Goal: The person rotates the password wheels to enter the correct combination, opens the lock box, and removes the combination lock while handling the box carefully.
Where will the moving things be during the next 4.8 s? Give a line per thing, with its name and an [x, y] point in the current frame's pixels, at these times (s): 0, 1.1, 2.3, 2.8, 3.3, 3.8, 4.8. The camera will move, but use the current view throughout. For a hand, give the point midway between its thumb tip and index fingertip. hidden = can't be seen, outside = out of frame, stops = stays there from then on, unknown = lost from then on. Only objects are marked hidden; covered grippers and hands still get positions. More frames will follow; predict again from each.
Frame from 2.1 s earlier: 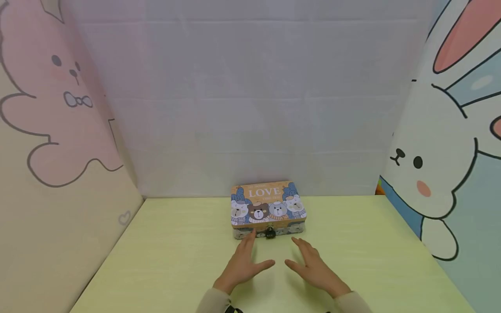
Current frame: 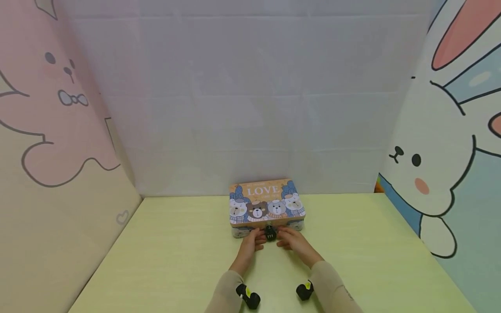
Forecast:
right hand: [277, 232] [273, 234] [270, 238] stops

